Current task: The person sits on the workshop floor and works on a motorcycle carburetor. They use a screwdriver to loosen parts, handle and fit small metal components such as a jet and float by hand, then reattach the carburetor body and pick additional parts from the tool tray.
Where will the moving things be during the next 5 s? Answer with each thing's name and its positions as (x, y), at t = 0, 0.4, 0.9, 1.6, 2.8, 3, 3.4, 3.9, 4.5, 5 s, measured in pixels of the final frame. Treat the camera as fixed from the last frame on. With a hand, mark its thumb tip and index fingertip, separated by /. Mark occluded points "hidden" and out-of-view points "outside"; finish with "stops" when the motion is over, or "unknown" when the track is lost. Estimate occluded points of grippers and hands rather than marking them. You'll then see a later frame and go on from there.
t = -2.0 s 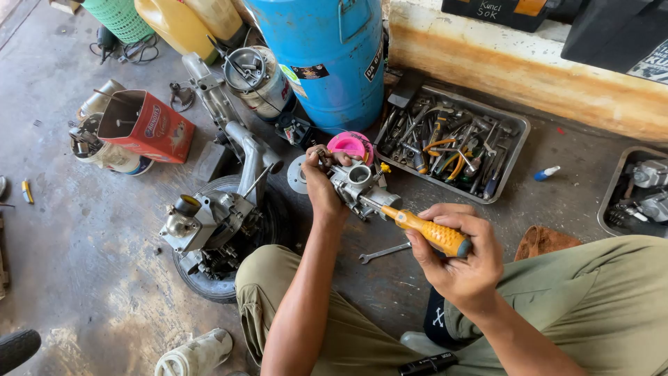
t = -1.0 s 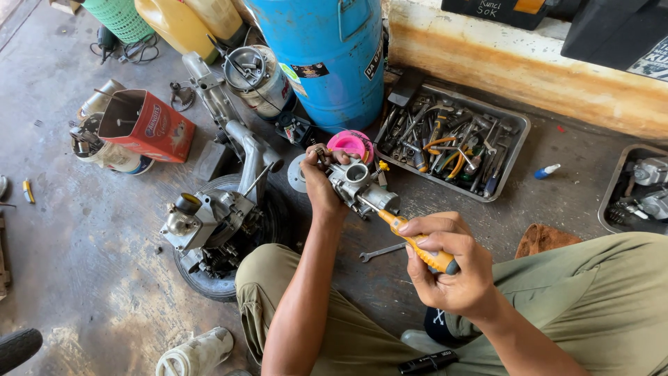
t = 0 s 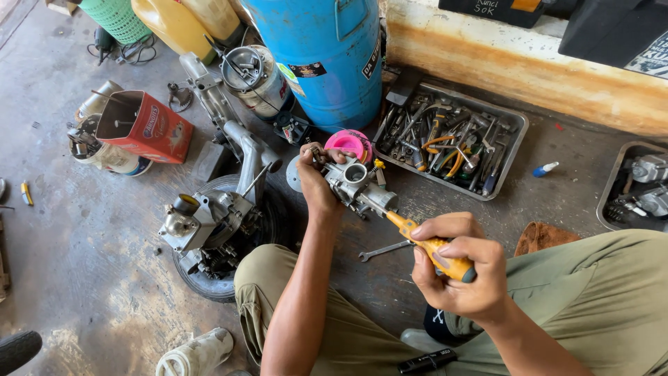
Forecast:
silver carburetor body: (358, 186) (364, 195) (371, 185) (413, 157) (369, 185) stops
yellow-handled screwdriver: (423, 241) (418, 176) (396, 176) hidden (460, 177) (449, 185) (444, 190) (437, 200) (436, 201) (434, 208)
brass plunger fitting with spring: (317, 157) (319, 154) (322, 152) (326, 159) stops
left hand: (309, 152)/(320, 151) (313, 154)/(326, 151) (311, 151)/(329, 151) (319, 156)/(334, 162) (326, 155)/(344, 153) (325, 157)/(342, 156) stops
right hand: (417, 252)/(453, 250) (426, 191)/(431, 181) (385, 217)/(385, 222) (407, 191)/(405, 211) (388, 219)/(408, 192) (382, 216)/(398, 201) (384, 207)/(396, 201) (387, 203)/(394, 201) stops

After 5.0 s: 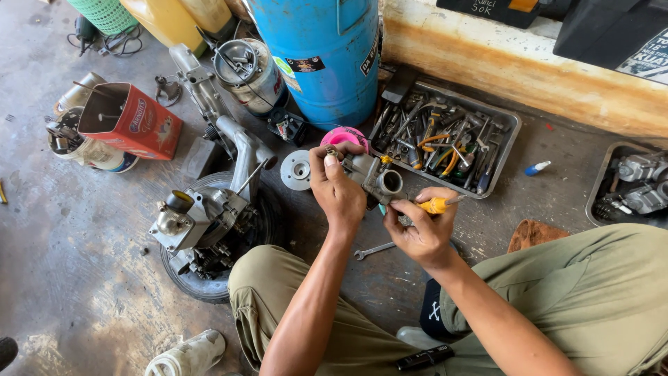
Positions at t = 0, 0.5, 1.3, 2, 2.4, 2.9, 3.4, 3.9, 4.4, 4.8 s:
silver carburetor body: (376, 178) (375, 178) (391, 211) (406, 242) (408, 246) (405, 254) (410, 262) stops
yellow-handled screwdriver: (438, 205) (433, 202) (464, 145) (427, 154) (423, 160) (453, 152) (434, 150) stops
brass plunger fitting with spring: (332, 153) (333, 151) (359, 171) (388, 198) (396, 200) (394, 211) (405, 215) (410, 215) stops
left hand: (330, 154)/(345, 157) (331, 153)/(347, 156) (354, 174)/(371, 178) (382, 198)/(397, 203) (388, 200)/(404, 204) (388, 213)/(405, 217) (402, 218)/(415, 223) (407, 214)/(422, 220) stops
right hand: (391, 198)/(395, 202) (392, 200)/(395, 202) (423, 197)/(429, 193) (419, 205)/(424, 199) (408, 212)/(419, 204) (429, 204)/(433, 190) (437, 188)/(424, 180) (427, 191)/(429, 187) (423, 197)/(425, 192) (424, 203)/(425, 193)

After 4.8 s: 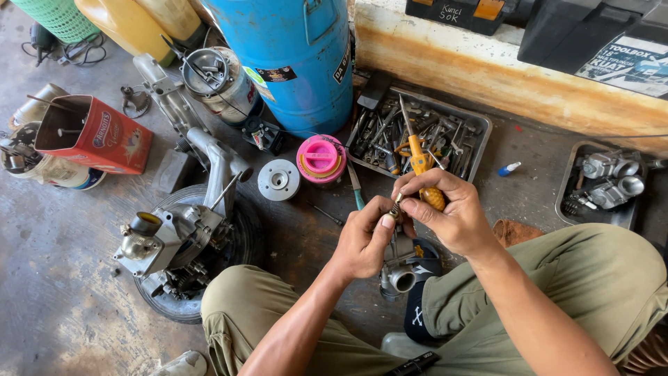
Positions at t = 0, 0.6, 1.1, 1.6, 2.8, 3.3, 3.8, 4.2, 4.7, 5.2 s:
silver carburetor body: (398, 263) (398, 265) (395, 265) (392, 261) (365, 240) (357, 232) (388, 227) (416, 192) (395, 226) (385, 239)
yellow-handled screwdriver: (415, 151) (412, 153) (412, 154) (415, 153) (400, 207) (383, 196) (398, 197) (412, 167) (387, 166) (387, 166)
brass plunger fitting with spring: (395, 212) (391, 208) (390, 205) (390, 201) (411, 258) (427, 267) (489, 228) (503, 210) (467, 210) (433, 224)
small brass cylindrical piece: (399, 197) (396, 191) (395, 188) (398, 183) hidden hidden (493, 206) (511, 190) (474, 191) (440, 203)
left hand: (388, 215)/(403, 219) (385, 212)/(399, 217) (384, 210)/(396, 218) (380, 203)/(391, 203) (372, 189)/(381, 191) (357, 178)/(367, 182) (379, 185)/(377, 187) (387, 163)/(385, 173) (360, 202)/(390, 207) (357, 219)/(380, 221)
right hand: (408, 205)/(409, 194) (401, 210)/(401, 186) (396, 211)/(397, 181) (399, 205)/(402, 178) (415, 255)/(404, 234) (431, 263)/(416, 245) (498, 224)/(497, 194) (514, 210)/(518, 180) (479, 205)/(482, 179) (443, 219)/(446, 193)

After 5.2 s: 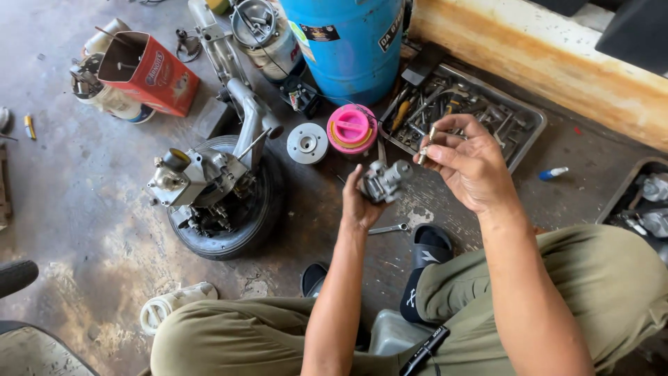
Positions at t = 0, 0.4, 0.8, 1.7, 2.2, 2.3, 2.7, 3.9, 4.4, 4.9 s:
silver carburetor body: (382, 183) (370, 151) (352, 127) (343, 130) (351, 131) (348, 132) (350, 131) (336, 127) stops
brass plunger fitting with spring: (422, 156) (415, 151) (402, 141) (397, 138) (396, 139) (394, 141) (394, 140) (367, 175) (328, 204) (317, 194)
small brass cylindrical piece: (432, 134) (425, 129) (410, 121) (405, 119) (405, 120) (402, 122) (403, 121) (378, 159) (339, 193) hidden
left hand: (356, 158)/(380, 163) (359, 151)/(363, 153) (356, 130)/(340, 128) (327, 123)/(334, 126) (348, 133)/(346, 130) (345, 134)/(343, 127) (348, 133)/(344, 126) (368, 186)/(358, 158) (333, 213)/(322, 194) (321, 194)/(313, 183)
right hand: (433, 150)/(441, 124) (424, 145)/(432, 121) (409, 137)/(416, 114) (404, 135)/(411, 111) (403, 134)/(410, 112) (401, 135)/(408, 113) (401, 136)/(408, 114) (375, 177)/(382, 155) (338, 211)/(344, 187) (335, 193)/(333, 187)

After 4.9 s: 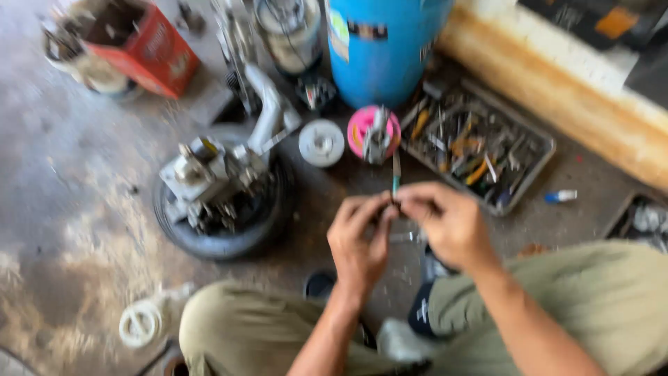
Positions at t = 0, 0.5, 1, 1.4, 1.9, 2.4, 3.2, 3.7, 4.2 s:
brass plunger fitting with spring: (387, 207) (327, 211) (263, 215) (260, 217) (343, 209) (383, 211) (388, 209) (389, 211) (394, 212)
small brass cylindrical piece: hidden hidden hidden hidden (389, 192) (408, 197) (408, 201) (411, 204) (414, 200)
left hand: (394, 208)/(389, 194) (368, 200)/(368, 185) (273, 215)/(271, 204) (270, 216)/(265, 206) (354, 212)/(351, 200) (390, 220)/(388, 201) (396, 219)/(387, 194) (397, 219)/(387, 202) (401, 223)/(390, 205)
right hand: (406, 207)/(404, 201) (374, 194)/(372, 186) (309, 232)/(309, 229) (300, 220)/(297, 221) (391, 187)/(386, 177) (420, 208)/(414, 194) (417, 210)/(411, 200) (419, 214)/(409, 203) (420, 212)/(425, 196)

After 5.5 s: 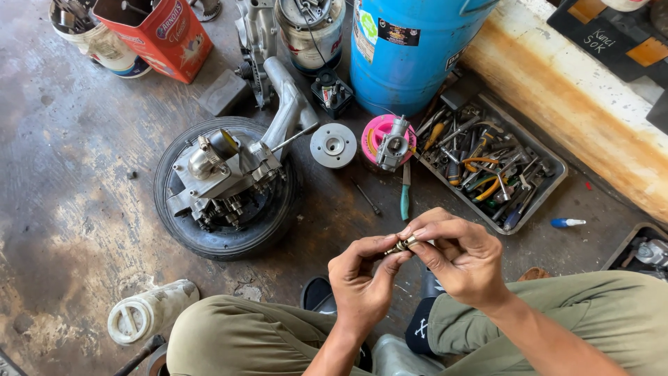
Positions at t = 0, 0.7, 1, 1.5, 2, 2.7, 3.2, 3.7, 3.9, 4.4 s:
small brass cylindrical piece: (411, 240) (418, 252) (420, 239) (417, 236) (418, 236) (423, 231) (417, 235) (413, 239) stops
right hand: (415, 253)/(422, 238) (416, 264)/(436, 241) (423, 253)/(433, 244) (421, 255)/(430, 239) (421, 252)/(430, 240) (426, 247)/(437, 235) (422, 251)/(433, 247) (418, 251)/(423, 250) (417, 254)/(422, 253) (418, 259)/(423, 258)

